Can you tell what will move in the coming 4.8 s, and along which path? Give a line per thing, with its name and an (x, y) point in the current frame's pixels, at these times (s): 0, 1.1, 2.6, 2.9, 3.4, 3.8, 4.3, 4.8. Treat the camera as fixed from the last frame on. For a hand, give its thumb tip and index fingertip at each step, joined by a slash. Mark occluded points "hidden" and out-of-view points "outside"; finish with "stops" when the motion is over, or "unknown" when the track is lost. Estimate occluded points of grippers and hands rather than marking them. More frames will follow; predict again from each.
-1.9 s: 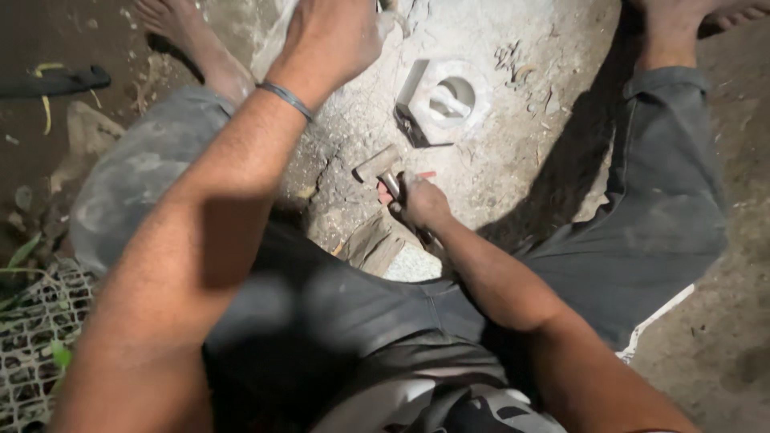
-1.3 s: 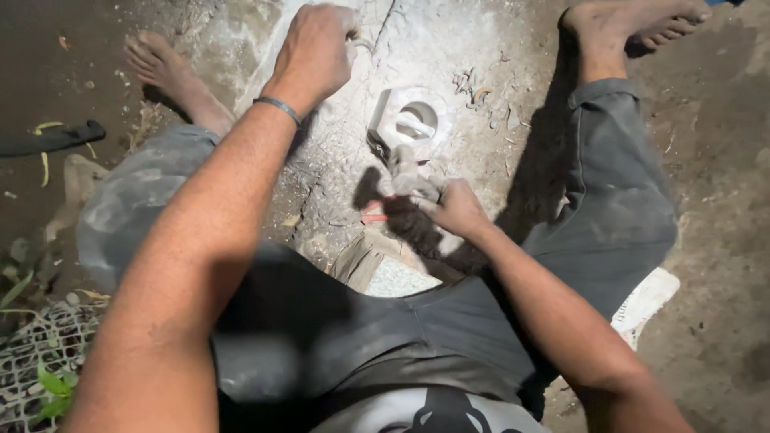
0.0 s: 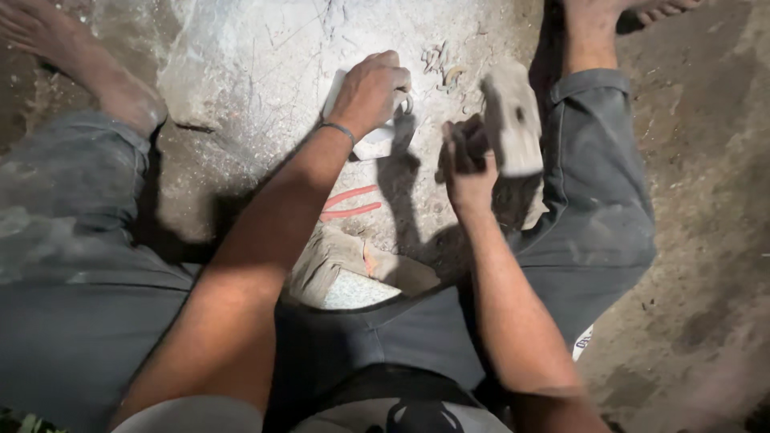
steel-handled hammer: (496, 130) (426, 138) (412, 129) (433, 124) (438, 114) (449, 119) (440, 122) (447, 136)
left hand: (395, 89)/(400, 90) (391, 80)/(400, 74) (378, 124)/(375, 122) (379, 128)/(376, 132) (386, 142)/(386, 134) (405, 131)/(404, 129) (402, 124)/(394, 123) (405, 149)/(405, 143)
right hand: (439, 142)/(443, 155) (414, 154)/(426, 165) (405, 148)/(413, 159) (409, 147)/(414, 163) (413, 122)/(419, 143) (419, 129)/(418, 131) (417, 128)/(413, 141) (426, 132)/(423, 143)

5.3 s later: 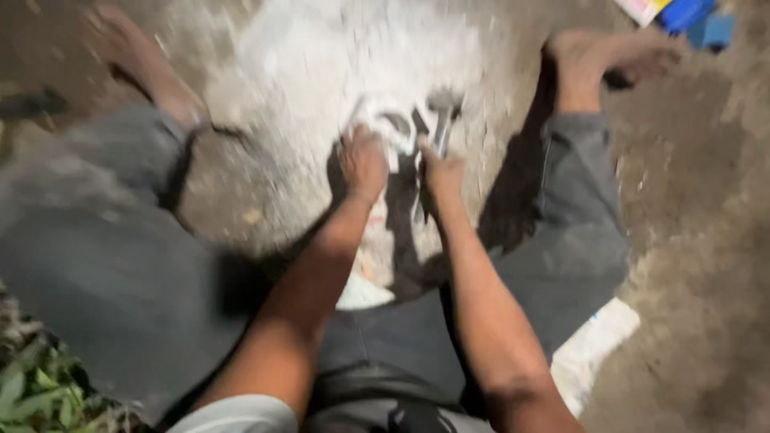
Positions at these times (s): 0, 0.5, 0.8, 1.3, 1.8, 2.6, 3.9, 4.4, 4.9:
steel-handled hammer: (442, 125) (411, 146) (415, 147) (417, 147) (422, 140) (435, 150) hidden hidden hidden
left hand: (382, 147)/(380, 142) (383, 143)/(381, 143) (380, 140)/(380, 144) (384, 144)/(380, 143) (384, 145)/(381, 141) (386, 144)/(379, 140) (344, 90)/(352, 76) unknown
right hand: (424, 148)/(427, 164) (406, 164)/(410, 174) (408, 164)/(414, 180) (410, 166)/(414, 176) (411, 164)/(419, 165) (422, 168)/(420, 180) (412, 173)/(417, 160) stops

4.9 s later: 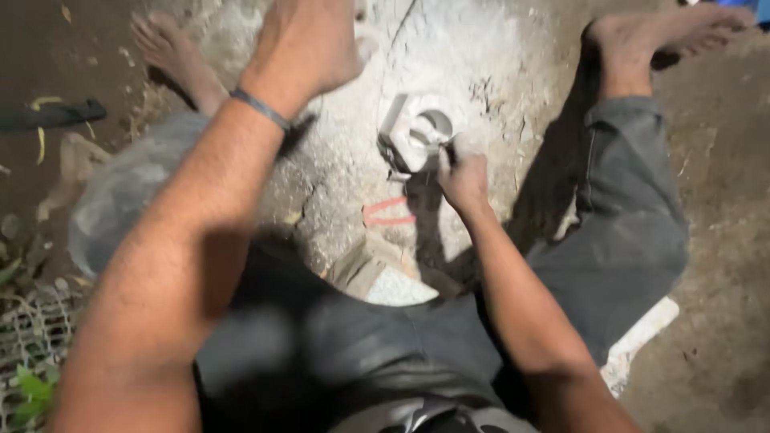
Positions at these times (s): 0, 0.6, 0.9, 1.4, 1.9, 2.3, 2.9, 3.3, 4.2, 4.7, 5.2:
red-handled pliers: (380, 214) (380, 214) (380, 214) (380, 214) (399, 202) (421, 188) (468, 156) (465, 152) (470, 159) (472, 158) (462, 155)
small thin metal piece: hidden (460, 100) (481, 107) (472, 94) (471, 95) (458, 77) (453, 94) (464, 84) (448, 87) stops
left hand: (369, 40)/(351, 13) (422, 93)/(426, 81) (463, 120)/(470, 108) (458, 105)/(463, 98) (458, 105)/(456, 97) (444, 92)/(445, 84) (439, 99)/(440, 91) (455, 72)/(451, 82) (449, 48)/(440, 78) (449, 51)/(441, 81) (461, 66)/(441, 86)
right hand: (443, 144)/(448, 140) (469, 124)/(466, 123) (485, 124)/(474, 112) (402, 200)/(400, 191) (384, 229)/(392, 221) (413, 217)/(414, 221) (456, 186)/(464, 185) (448, 185)/(451, 198) (454, 188)/(462, 176) (458, 187)/(465, 176) (450, 186)/(459, 173)

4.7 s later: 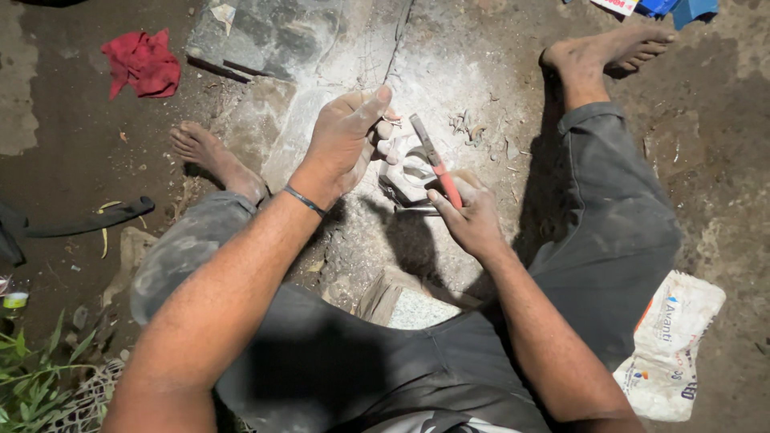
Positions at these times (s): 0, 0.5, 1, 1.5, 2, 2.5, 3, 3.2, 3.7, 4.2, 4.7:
steel-handled hammer: (423, 210) (423, 210) (423, 210) (423, 210) (423, 210) (443, 204) (450, 178) (424, 126) (405, 117) (414, 126) (407, 136)
red-handled pliers: (438, 168) (430, 168) (400, 169) (392, 215) (348, 228) stops
small thin metal piece: (393, 121) (395, 118) (375, 106) (341, 71) (298, 24) (350, 80) (384, 130) (392, 142) hidden hidden hidden
left hand: (383, 89)/(387, 113) (397, 98)/(388, 117) (376, 83)/(388, 101) outside (299, 41)/(317, 33) (356, 89)/(352, 78) (376, 134)/(379, 131) (375, 141)/(380, 139) (378, 142)/(385, 139) (381, 137)/(383, 137) (375, 137)/(380, 135)
right hand: (431, 195)/(436, 185) (426, 196)/(431, 184) (393, 205)/(401, 221) (392, 248)/(411, 261) (411, 221)/(414, 227) (453, 196)/(447, 211) (452, 181)/(447, 190) (429, 161)/(426, 172) (422, 154)/(421, 157) (424, 154)/(423, 165) (411, 157)/(412, 156)

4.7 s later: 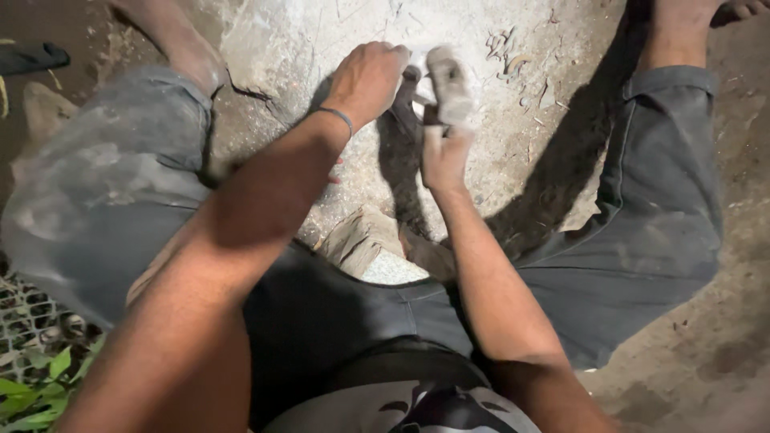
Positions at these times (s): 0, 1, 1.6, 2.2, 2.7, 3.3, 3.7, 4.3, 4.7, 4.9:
steel-handled hammer: (448, 106) (438, 119) (456, 101) (432, 126) (411, 205) stops
red-handled pliers: (334, 172) (334, 172) (334, 172) (334, 172) (334, 172) (334, 172) (334, 172) (334, 172) (334, 172) (298, 175)
small thin metal piece: hidden (405, 80) hidden hidden (456, 100) hidden hidden hidden (420, 50) (407, 41)
left hand: (388, 66)/(395, 65) (401, 80)/(387, 77) (389, 77)/(397, 73) (394, 79)/(398, 76) (447, 96)/(442, 103) (392, 30)/(374, 18) unknown
right hand: (428, 111)/(429, 108) (426, 118)/(427, 130) (436, 120)/(434, 124) (418, 125)/(430, 136) (464, 118)/(465, 108) (442, 121)/(450, 116) (434, 122)/(442, 120) (467, 98)/(449, 104) (326, 195)/(325, 177) (315, 198)/(315, 185)

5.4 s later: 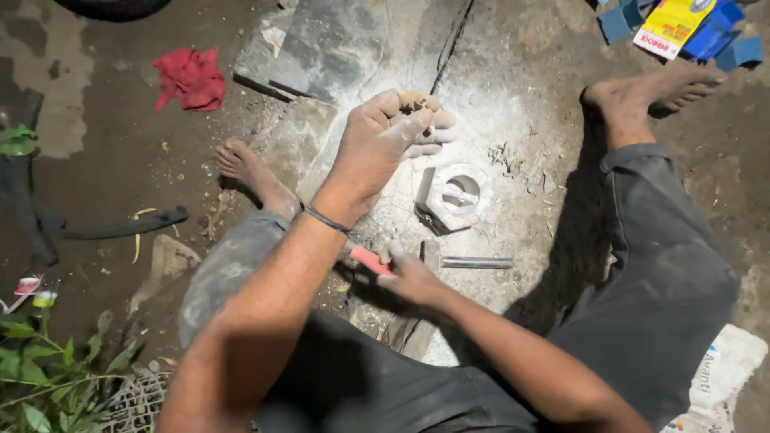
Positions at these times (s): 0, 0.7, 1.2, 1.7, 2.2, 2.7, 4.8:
red-handled pliers: (365, 256) (456, 182) (454, 179) (432, 188) (431, 247) (416, 268) (445, 249)
small thin metal piece: (427, 129) (424, 104) (433, 101) (402, 100) (369, 111) hidden hidden
left hand: (425, 112)/(435, 105) (425, 104)/(432, 95) (425, 104)/(431, 94) (405, 99)/(412, 99) (374, 85)/(383, 89) (411, 123)/(407, 116) (420, 158)/(421, 133)
right hand: (380, 277)/(389, 260) (468, 244)/(452, 210) (468, 242)/(452, 216) (440, 243)/(433, 239) (449, 299)/(441, 286) (435, 288)/(439, 263) (541, 145)/(555, 143)

